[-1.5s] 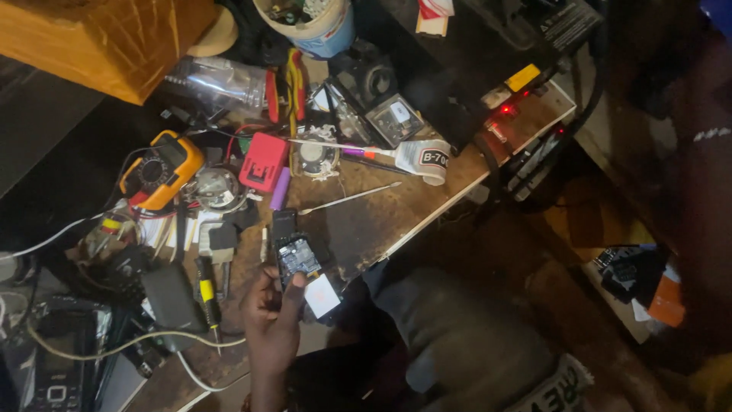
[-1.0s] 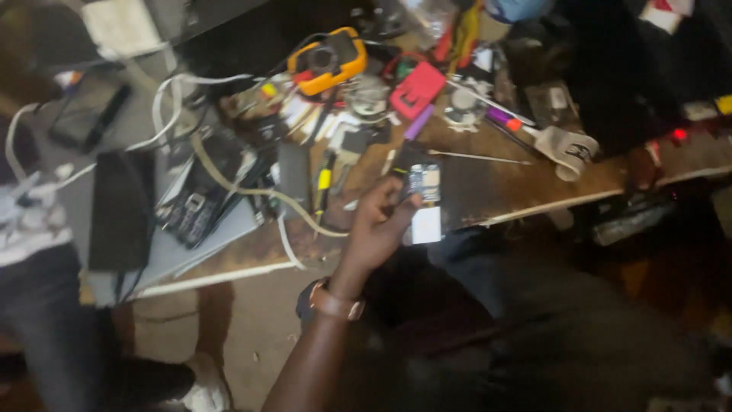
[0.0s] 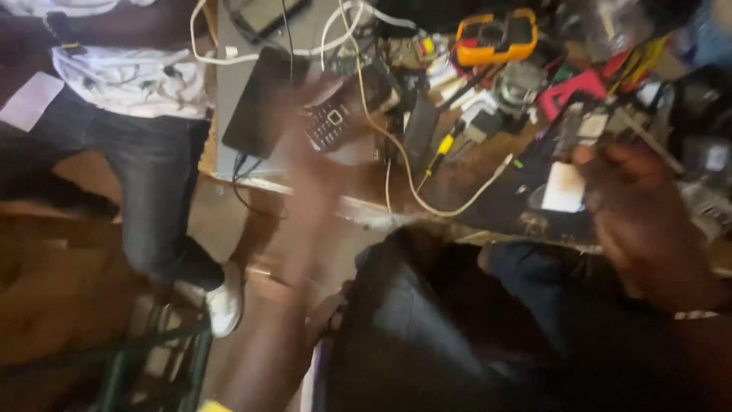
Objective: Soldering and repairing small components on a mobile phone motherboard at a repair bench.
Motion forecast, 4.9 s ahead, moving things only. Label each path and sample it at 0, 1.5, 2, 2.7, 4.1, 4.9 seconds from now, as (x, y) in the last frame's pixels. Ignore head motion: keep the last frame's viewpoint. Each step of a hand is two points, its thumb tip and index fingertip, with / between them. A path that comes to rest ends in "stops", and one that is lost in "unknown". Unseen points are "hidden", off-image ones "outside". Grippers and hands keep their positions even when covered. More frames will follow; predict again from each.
blue phone motherboard with attached screen: (575, 154) (510, 225) (450, 245) (472, 230) (481, 215) (430, 226)
black plastic phone housing: hidden (484, 222) (430, 237) (429, 222) (435, 225) (429, 205)
left hand: (371, 117)/(346, 87) (447, 230)/(465, 203) (414, 213)/(467, 195) (412, 205)/(440, 183) (429, 232)/(454, 187) (428, 222)/(442, 184)
right hand: (576, 152)/(575, 174) (516, 217)/(492, 225) (452, 242)/(444, 240) (476, 235)/(477, 234) (483, 224)/(485, 211) (431, 244)/(437, 238)

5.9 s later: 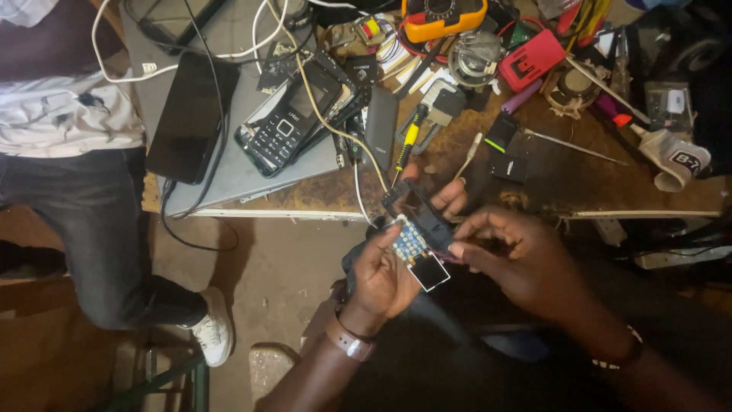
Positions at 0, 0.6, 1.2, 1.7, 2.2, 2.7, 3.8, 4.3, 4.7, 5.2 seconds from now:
blue phone motherboard with attached screen: (416, 251) (420, 248) (421, 249) (420, 247) (421, 251) (422, 249) (413, 250) (421, 246) (425, 245) (441, 239)
left hand: (397, 223)/(417, 169) (406, 225)/(424, 171) (408, 228)/(426, 174) (406, 230)/(423, 180) (410, 230)/(428, 175) (405, 230)/(426, 171) (394, 232)/(422, 187) (406, 232)/(425, 189) (409, 236)/(422, 190) (388, 225)/(424, 190)
right hand: (456, 247)/(458, 245) (462, 244)/(447, 224) (472, 230)/(462, 212) (464, 224)/(469, 222) (458, 229)/(463, 233) (456, 229)/(456, 225) (451, 237)/(471, 223) (414, 264)/(429, 238) (422, 264)/(431, 234) (443, 259)/(451, 230)

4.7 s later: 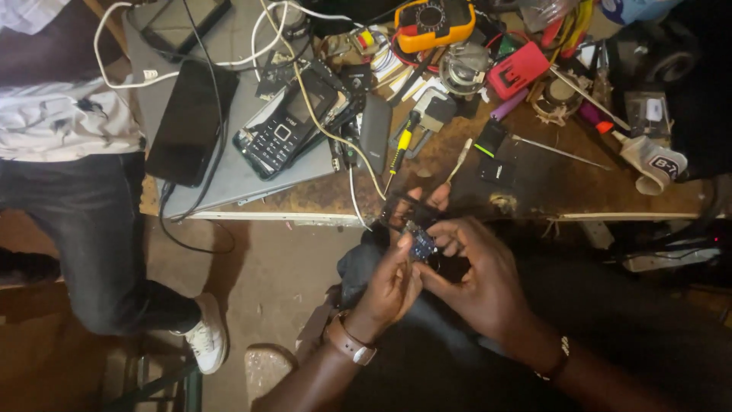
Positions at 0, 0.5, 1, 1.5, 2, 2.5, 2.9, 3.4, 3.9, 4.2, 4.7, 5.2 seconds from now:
blue phone motherboard with attached screen: (423, 245) (438, 239) (446, 225) (439, 224) (434, 229) (436, 231) (442, 240) (443, 240) (442, 234) (440, 226) (434, 221) (433, 221)
black plastic phone housing: (412, 215) (412, 221) (427, 226) (434, 234) (429, 223) (433, 225) (435, 227) (434, 226) (435, 227) (437, 224) (427, 225) (427, 225)
left hand: (408, 235)/(421, 191) (388, 224)/(423, 192) (413, 238)/(432, 188) (414, 232)/(439, 190) (417, 230)/(441, 195) (423, 238)/(448, 204) (423, 236)/(448, 204) (425, 236)/(448, 204) (428, 240)/(448, 205) (423, 232)/(442, 198) (415, 227)/(435, 187) (415, 229)/(433, 184)
right hand: (421, 264)/(429, 234) (441, 259)/(448, 231) (444, 244)/(462, 214) (432, 241)/(452, 213) (438, 240)/(454, 205) (449, 234)/(456, 225) (459, 231)/(464, 226) (460, 231)/(467, 217) (453, 231)/(460, 224) (437, 238)/(459, 214) (427, 235)/(443, 209) (431, 234)/(442, 210)

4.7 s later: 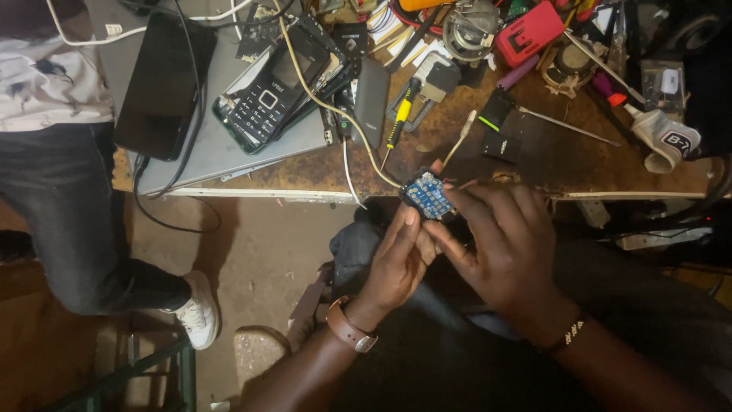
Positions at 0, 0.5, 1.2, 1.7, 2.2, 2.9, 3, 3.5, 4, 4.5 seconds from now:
blue phone motherboard with attached screen: (436, 203) (435, 203) (430, 202) (430, 201) (428, 199) (438, 212) (442, 213) (440, 211) (465, 239) (469, 243)
black plastic phone housing: (428, 207) (428, 207) (424, 206) (424, 206) (434, 212) (448, 222) (451, 222) (445, 222) (467, 245) (469, 247)
left hand: (415, 210)/(437, 165) (415, 212)/(435, 162) (414, 212)/(436, 163) (412, 208)/(434, 161) (415, 212)/(438, 164) (426, 215)/(443, 171) (432, 217)/(447, 177) (435, 219)/(445, 218) (449, 242)/(459, 248) (462, 240)/(468, 257)
right hand: (428, 219)/(447, 191) (432, 217)/(445, 192) (432, 216)/(439, 194) (432, 220)/(439, 192) (430, 219)/(430, 189) (456, 207)/(452, 194) (461, 205)/(455, 196) (458, 209)/(457, 200) (442, 228)/(438, 217) (448, 223)/(442, 211)

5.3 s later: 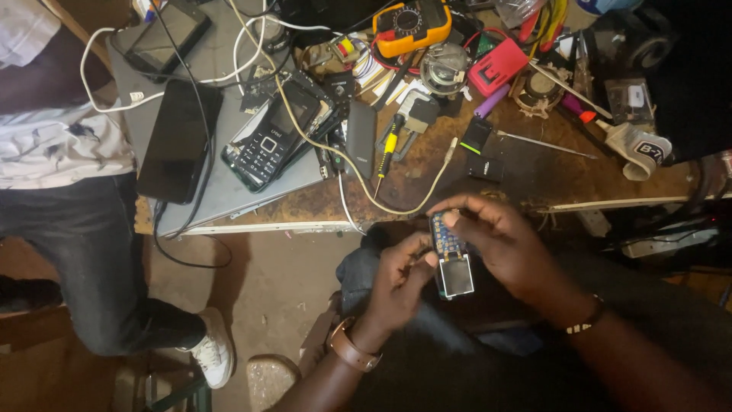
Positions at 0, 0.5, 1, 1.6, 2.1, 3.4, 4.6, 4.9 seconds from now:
blue phone motherboard with attached screen: (451, 251) (438, 247) (415, 227) (436, 237) (425, 230) (444, 262) (439, 262) (437, 262)
black plastic phone housing: (448, 256) (441, 251) (419, 232) (444, 235) (427, 218) (450, 229) (443, 232) (443, 230)
left hand: (437, 252)/(452, 256) (425, 238)/(436, 252) (403, 229)/(411, 236) (439, 252)/(445, 225) (437, 248)/(428, 217) (460, 303)/(445, 205) (430, 261)/(443, 204) (424, 250)/(441, 207)
right hand: (445, 221)/(431, 213) (458, 213)/(444, 191) (447, 235)/(433, 212) (482, 235)/(456, 203) (456, 226)/(448, 205) (471, 209)/(463, 194) (459, 228)/(444, 222) (458, 233)/(456, 228)

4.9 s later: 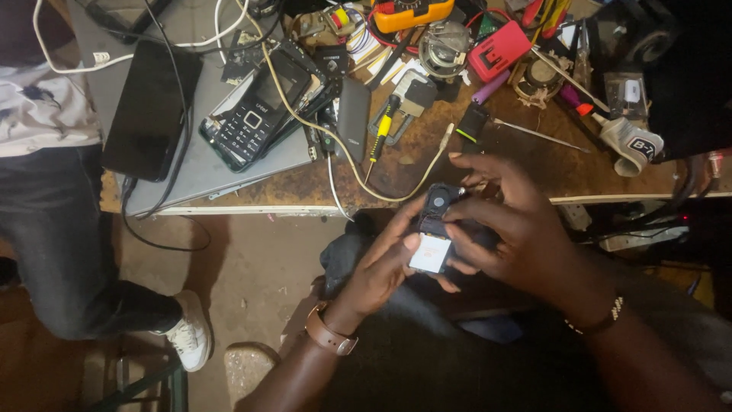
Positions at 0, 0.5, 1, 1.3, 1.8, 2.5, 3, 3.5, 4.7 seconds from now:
blue phone motherboard with attached screen: (429, 253) (428, 258) (424, 260) (416, 254) (419, 260) (410, 255) (406, 252) (404, 250) (403, 245)
black plastic phone housing: (437, 220) (443, 223) (438, 223) (428, 221) (430, 229) (420, 220) (422, 221) (418, 217) (415, 216)
black tweezers: (389, 61) (389, 61) (389, 61) (389, 61) (389, 61) (425, 126) (459, 189) (442, 207) (441, 201)
left hand: (417, 240)/(435, 196) (420, 238)/(436, 209) (416, 236)/(433, 214) (410, 227)/(426, 203) (413, 233)/(430, 214) (404, 223)/(422, 208) (406, 225)/(425, 200) (403, 221)/(421, 195) (399, 219)/(424, 195)
right hand: (453, 224)/(451, 218) (432, 230)/(430, 191) (433, 213)/(431, 191) (500, 147)/(507, 129) (397, 136)/(390, 116) (394, 45)/(388, 38) (481, 194)/(470, 157) (442, 213)/(441, 202) (445, 211)/(437, 203)

